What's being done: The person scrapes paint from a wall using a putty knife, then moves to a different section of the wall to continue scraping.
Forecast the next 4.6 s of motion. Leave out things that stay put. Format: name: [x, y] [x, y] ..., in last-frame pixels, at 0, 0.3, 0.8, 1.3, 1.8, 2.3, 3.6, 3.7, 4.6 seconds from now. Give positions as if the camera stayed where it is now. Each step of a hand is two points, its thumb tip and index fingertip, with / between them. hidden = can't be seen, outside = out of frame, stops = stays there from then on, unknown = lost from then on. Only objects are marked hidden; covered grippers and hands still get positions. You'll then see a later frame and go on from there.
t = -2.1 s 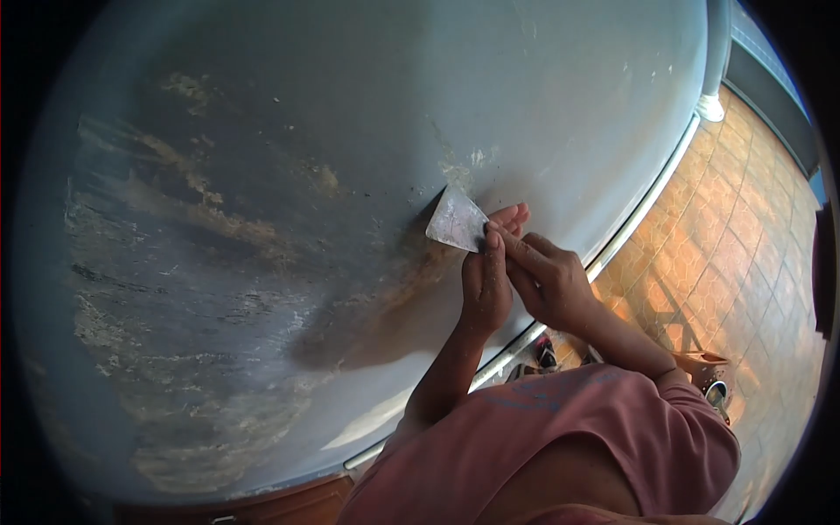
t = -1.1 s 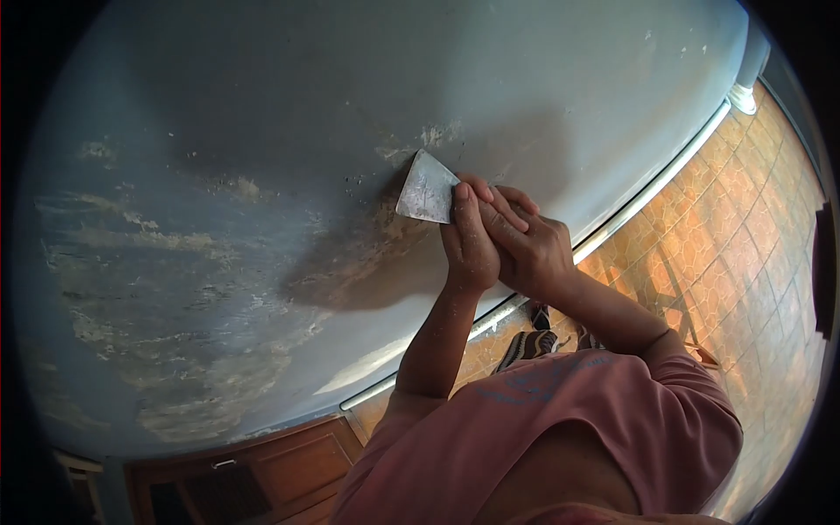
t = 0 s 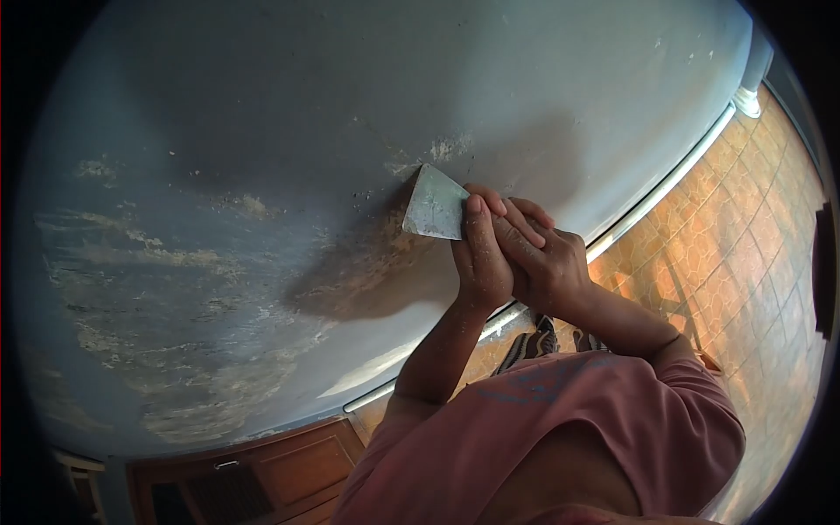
metal putty knife: [449, 211] [451, 214] [437, 203] [425, 177] [408, 203] [444, 216] [475, 206] [491, 203] [508, 202]
left hand: [473, 194]/[500, 206] [475, 198]/[502, 208] [464, 191]/[493, 204] [449, 168]/[479, 185] [413, 201]/[467, 208] [459, 208]/[498, 219] [466, 310]/[432, 282] [448, 313]/[420, 297] [404, 289]/[382, 275]
right hand: [506, 253]/[491, 215] [503, 253]/[489, 218] [495, 246]/[480, 211] [491, 227]/[473, 197] [472, 253]/[443, 214] [494, 268]/[477, 227] [498, 243]/[502, 232] [502, 241]/[506, 237] [513, 244]/[514, 243]

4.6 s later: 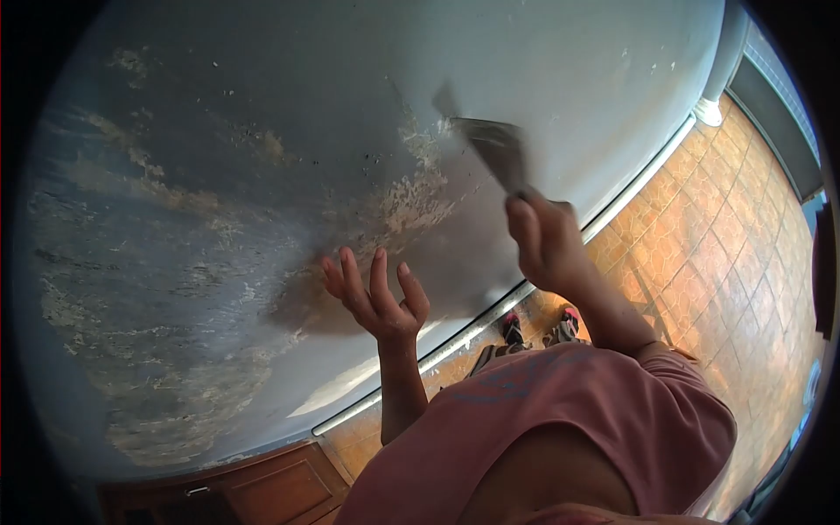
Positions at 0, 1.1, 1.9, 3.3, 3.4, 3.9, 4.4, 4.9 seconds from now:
metal putty knife: [507, 172] [488, 163] [440, 204] [444, 187] [446, 190] [446, 200] [438, 153] [443, 186]
left hand: [399, 268]/[379, 251] [402, 258]/[371, 234] [462, 217]/[471, 183] [460, 184]/[491, 199] [461, 194]/[491, 207] [464, 199]/[493, 211] [458, 161]/[493, 177] [457, 181]/[488, 194]
right hand: [513, 209]/[512, 210] [502, 194]/[507, 197] [483, 266]/[466, 213] [482, 251]/[477, 202] [485, 253]/[477, 207] [486, 257]/[477, 212] [477, 226]/[475, 172] [490, 252]/[477, 209]

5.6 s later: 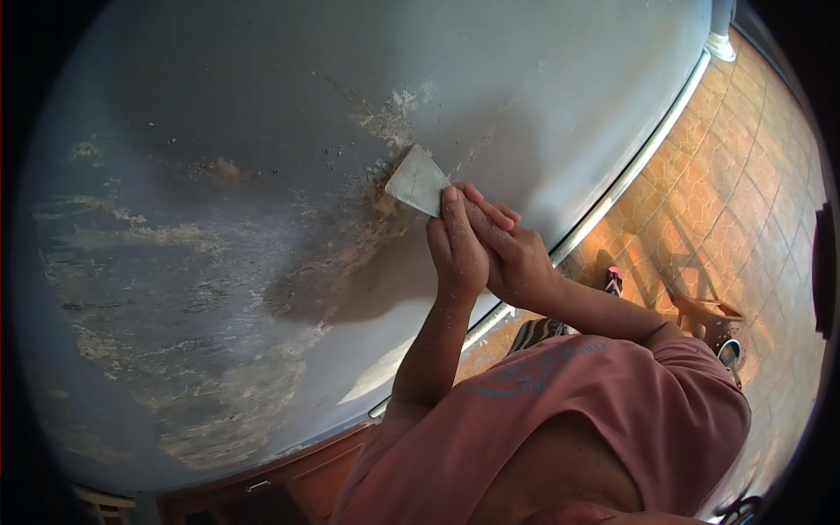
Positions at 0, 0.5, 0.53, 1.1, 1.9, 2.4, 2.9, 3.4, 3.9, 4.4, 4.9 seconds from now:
metal putty knife: [433, 190] [435, 187] [435, 186] [433, 183] [426, 164] [525, 214] [532, 227] [490, 203] [468, 199] [448, 203] [451, 211]
left hand: [447, 187]/[478, 196] [450, 185]/[479, 191] [451, 186]/[480, 192] [447, 181]/[478, 188] [441, 161]/[479, 167] [450, 238]/[464, 223] [430, 250]/[439, 237] [438, 255]/[446, 241] [451, 255]/[459, 234] [457, 202]/[489, 210] [463, 206]/[491, 219]
right hand: [477, 249]/[463, 203] [478, 242]/[463, 197] [478, 242]/[464, 198] [473, 230]/[460, 188] [478, 223]/[463, 176] [516, 229]/[500, 224] [524, 243]/[512, 244] [503, 228]/[503, 238] [482, 226]/[491, 218] [477, 254]/[468, 212] [483, 260]/[474, 222]

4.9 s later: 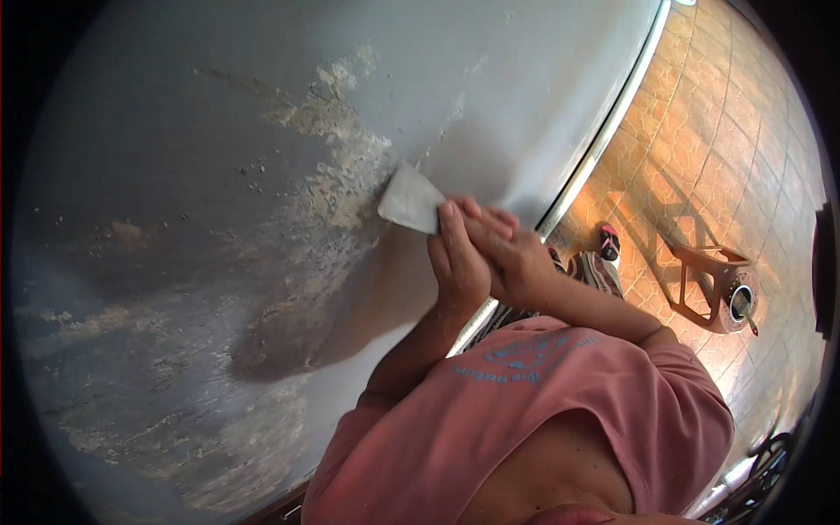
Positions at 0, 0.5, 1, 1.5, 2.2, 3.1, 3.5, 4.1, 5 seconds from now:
metal putty knife: [427, 207] [427, 204] [418, 180] [444, 217] [445, 214] [390, 110] [406, 123] [405, 118] [234, 193]
left hand: [441, 200]/[478, 209] [447, 194]/[479, 203] [437, 179]/[471, 193] [463, 210]/[490, 220] [461, 206]/[488, 218] [416, 107]/[461, 125] [434, 113]/[481, 132] [425, 107]/[476, 118] [209, 186]/[294, 147]
right hand: [476, 258]/[458, 217] [480, 253]/[459, 210] [468, 245]/[453, 198] [485, 266]/[474, 221] [476, 258]/[470, 216] [470, 197]/[441, 143] [483, 192]/[455, 130] [490, 181]/[449, 123] [394, 205]/[313, 161]

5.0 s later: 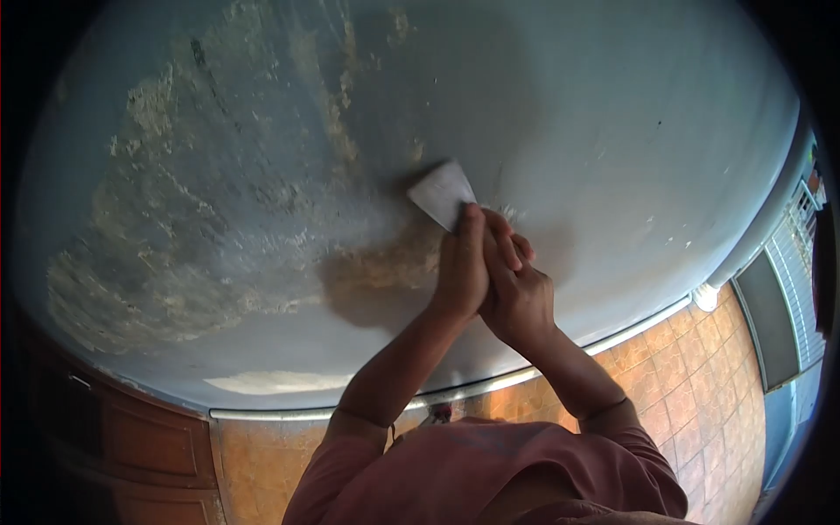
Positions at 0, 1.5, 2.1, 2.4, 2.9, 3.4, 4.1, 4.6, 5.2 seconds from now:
metal putty knife: [454, 207] [400, 154] [538, 202] [468, 210] [460, 192] [395, 223] [394, 205] [444, 274] [536, 257]
left hand: [469, 201]/[504, 231] [438, 150]/[471, 184] [425, 263]/[458, 259] [385, 265]/[409, 258] [387, 267]/[408, 262] [417, 266]/[438, 242] [409, 209]/[454, 223] [456, 297]/[474, 290] [459, 320]/[470, 318]
right hand: [486, 278]/[486, 235] [465, 237]/[451, 176] [531, 256]/[509, 244] [472, 252]/[472, 250] [448, 243]/[450, 236] [425, 275]/[427, 238] [437, 275]/[428, 216] [474, 315]/[474, 284] [537, 302]/[534, 294]

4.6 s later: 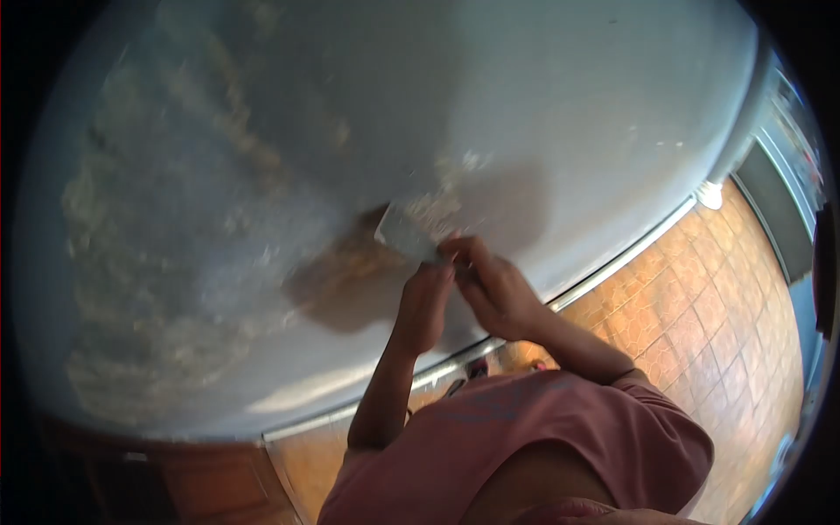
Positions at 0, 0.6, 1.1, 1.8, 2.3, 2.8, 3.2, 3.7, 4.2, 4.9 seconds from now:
metal putty knife: [419, 245] [514, 199] [368, 322] [154, 395] [102, 407] [111, 436] [123, 433] stops
left hand: [438, 266]/[457, 252] [448, 289]/[462, 282] [310, 434]/[327, 420] [219, 499]/[225, 489] [174, 485]/[177, 477] [152, 480]/[154, 475] [130, 442]/[131, 434] [125, 433]/[129, 436] stops
right hand: [462, 280]/[452, 249] [527, 249]/[522, 240] [385, 355]/[376, 348] [171, 413]/[169, 400] [115, 417]/[112, 407] [120, 445]/[118, 438] [127, 439]/[128, 439] stops

